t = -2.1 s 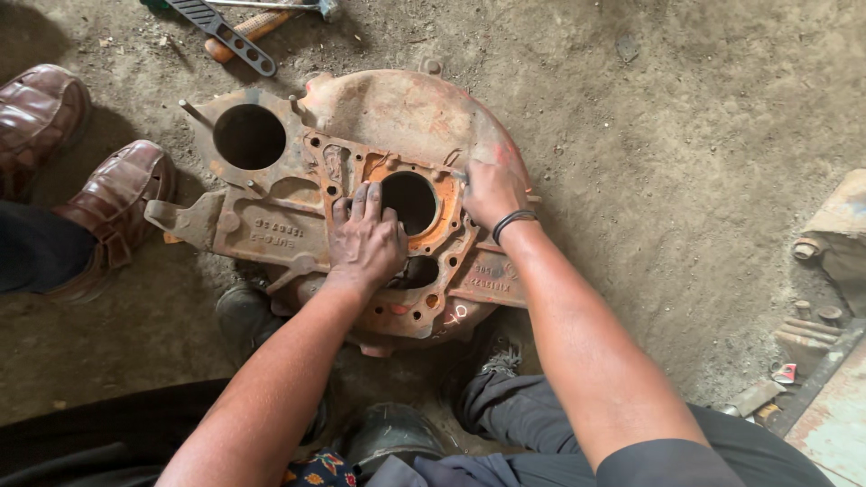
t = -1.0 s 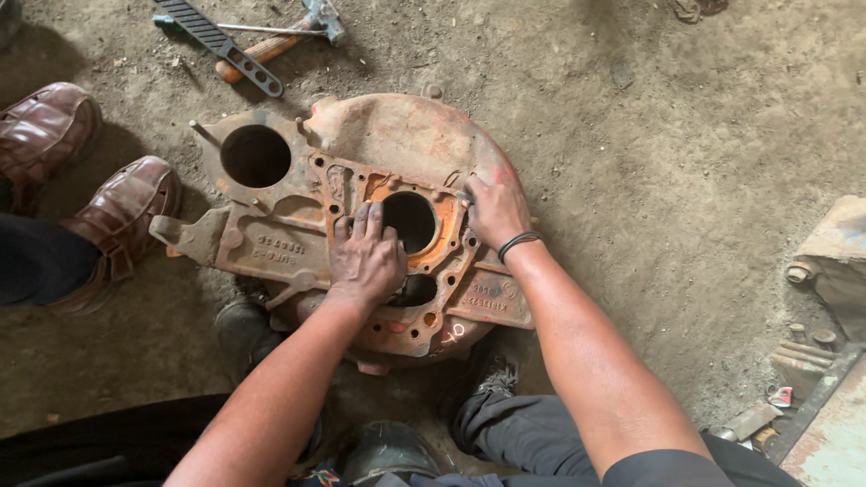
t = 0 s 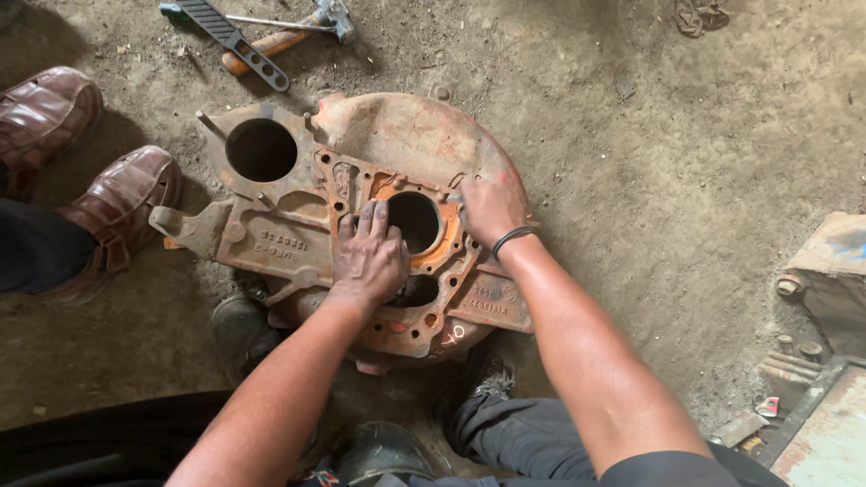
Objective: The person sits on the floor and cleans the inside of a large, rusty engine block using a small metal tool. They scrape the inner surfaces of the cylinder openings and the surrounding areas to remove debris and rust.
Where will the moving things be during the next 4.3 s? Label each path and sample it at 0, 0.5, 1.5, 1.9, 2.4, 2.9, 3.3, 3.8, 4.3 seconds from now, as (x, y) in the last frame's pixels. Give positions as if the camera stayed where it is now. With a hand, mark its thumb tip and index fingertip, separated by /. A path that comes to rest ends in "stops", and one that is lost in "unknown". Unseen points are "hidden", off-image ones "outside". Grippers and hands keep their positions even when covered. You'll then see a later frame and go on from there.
small metal scraper: (456, 198) (510, 213) (488, 220) (486, 222) (491, 226) (477, 213) (481, 221) stops
right hand: (470, 198)/(468, 194) (509, 205)/(519, 212) (490, 219)/(497, 228) (490, 223)/(494, 230) (492, 220)/(501, 229) (480, 215)/(495, 220) (482, 218)/(497, 221) (494, 220)/(504, 221) (487, 218)/(505, 223)

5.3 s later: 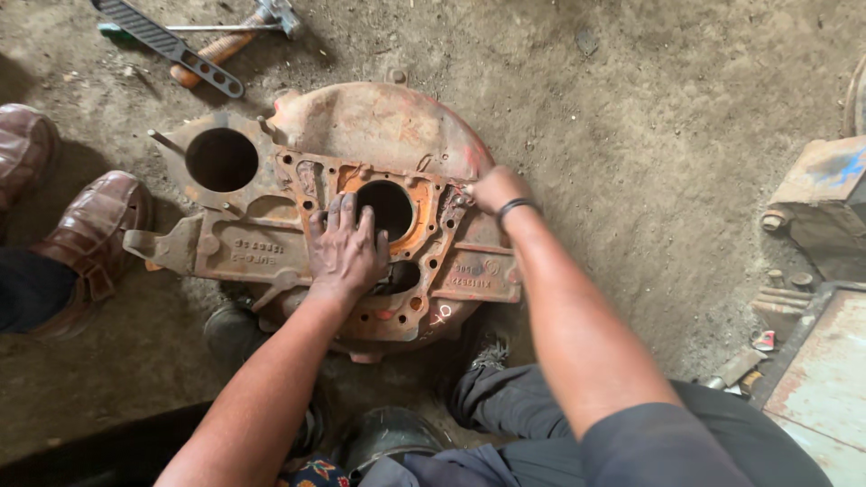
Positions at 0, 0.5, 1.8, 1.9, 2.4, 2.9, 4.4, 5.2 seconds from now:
small metal scraper: (467, 192) (460, 182) (439, 184) (455, 174) (474, 187) (476, 195) (452, 189) (463, 189)
right hand: (471, 189)/(483, 188) (470, 177)/(473, 186) (448, 187)/(455, 179) (453, 181)/(461, 174) (479, 186)/(485, 192) (480, 194)/(484, 201) (453, 178)/(464, 170) (459, 192)/(479, 192)

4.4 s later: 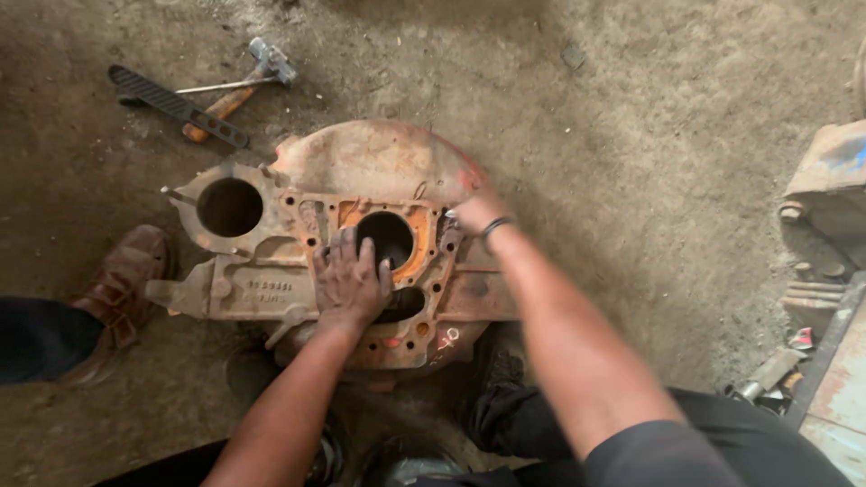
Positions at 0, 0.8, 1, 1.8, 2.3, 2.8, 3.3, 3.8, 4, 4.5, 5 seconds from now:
small metal scraper: (452, 214) (463, 213) (471, 216) (453, 214) (478, 219) (465, 216) (473, 219) (459, 210) (468, 220) (479, 218) (466, 216)
right hand: (452, 203)/(462, 194) (458, 216)/(479, 214) (457, 210)/(478, 207) (457, 210)/(476, 204) (482, 207)/(492, 211) (475, 214)/(483, 212) (476, 216)/(485, 211) (470, 208)/(480, 202) (486, 211)/(492, 210) (479, 217)/(495, 212) (478, 210)/(488, 206)

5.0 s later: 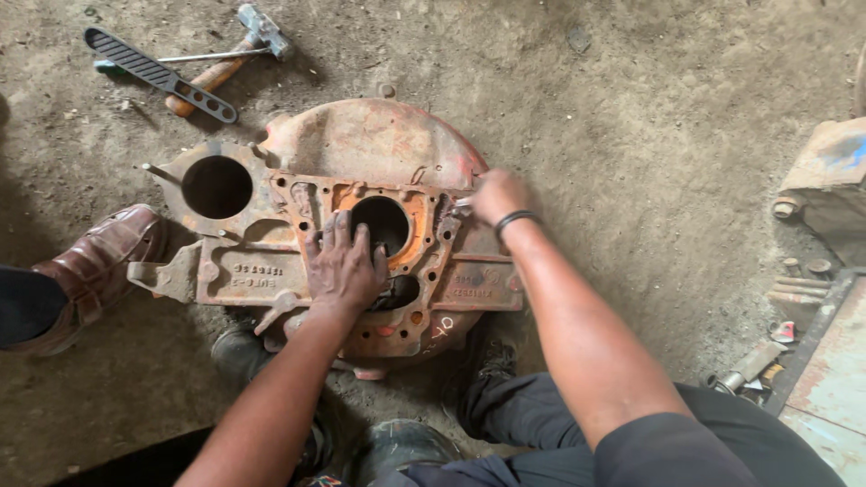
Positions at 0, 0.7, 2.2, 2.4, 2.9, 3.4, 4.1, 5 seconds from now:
right hand: (477, 198)/(487, 194) (457, 194)/(464, 194) (482, 186)/(486, 184) (482, 189)/(484, 188) (473, 187)/(472, 182) (462, 168)/(469, 181) (472, 190)/(471, 192) (469, 187)/(479, 189)

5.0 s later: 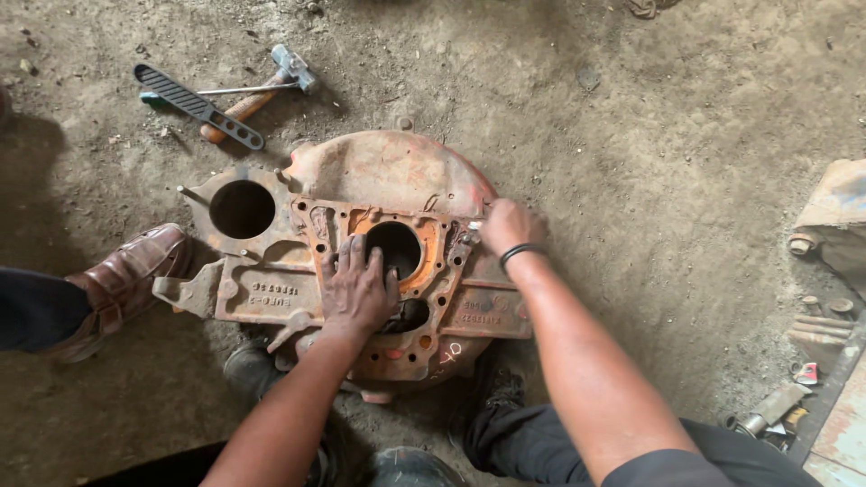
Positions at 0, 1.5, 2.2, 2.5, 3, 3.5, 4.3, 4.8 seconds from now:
right hand: (485, 216)/(495, 218) (484, 226)/(488, 226) (481, 222)/(483, 222) (486, 224)/(493, 221) (471, 211)/(480, 221) (473, 230)/(482, 222) (475, 228)/(480, 228) (491, 220)/(488, 219)

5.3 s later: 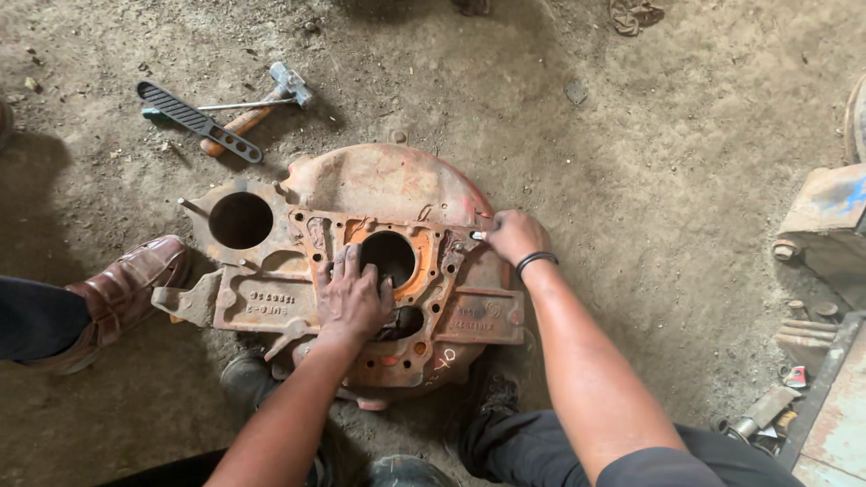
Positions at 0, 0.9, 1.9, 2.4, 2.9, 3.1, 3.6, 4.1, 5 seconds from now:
small metal scraper: (480, 235) (473, 234) (456, 235) (457, 239) (458, 238) (457, 238) (464, 223) (462, 237) (478, 253)
left hand: (388, 286)/(370, 271) (386, 284)/(369, 270) (387, 282)/(370, 269) (388, 283)/(370, 271) (387, 282)/(369, 270) (387, 283)/(371, 269) (387, 282)/(370, 269) (390, 281)/(372, 268) outside
right hand: (481, 235)/(493, 232) (476, 225)/(480, 230) (468, 217)/(473, 230) (462, 215)/(464, 227) (467, 216)/(467, 230) (464, 213)/(476, 224) (470, 216)/(472, 220) (469, 238)/(468, 226) (474, 256)/(483, 253)

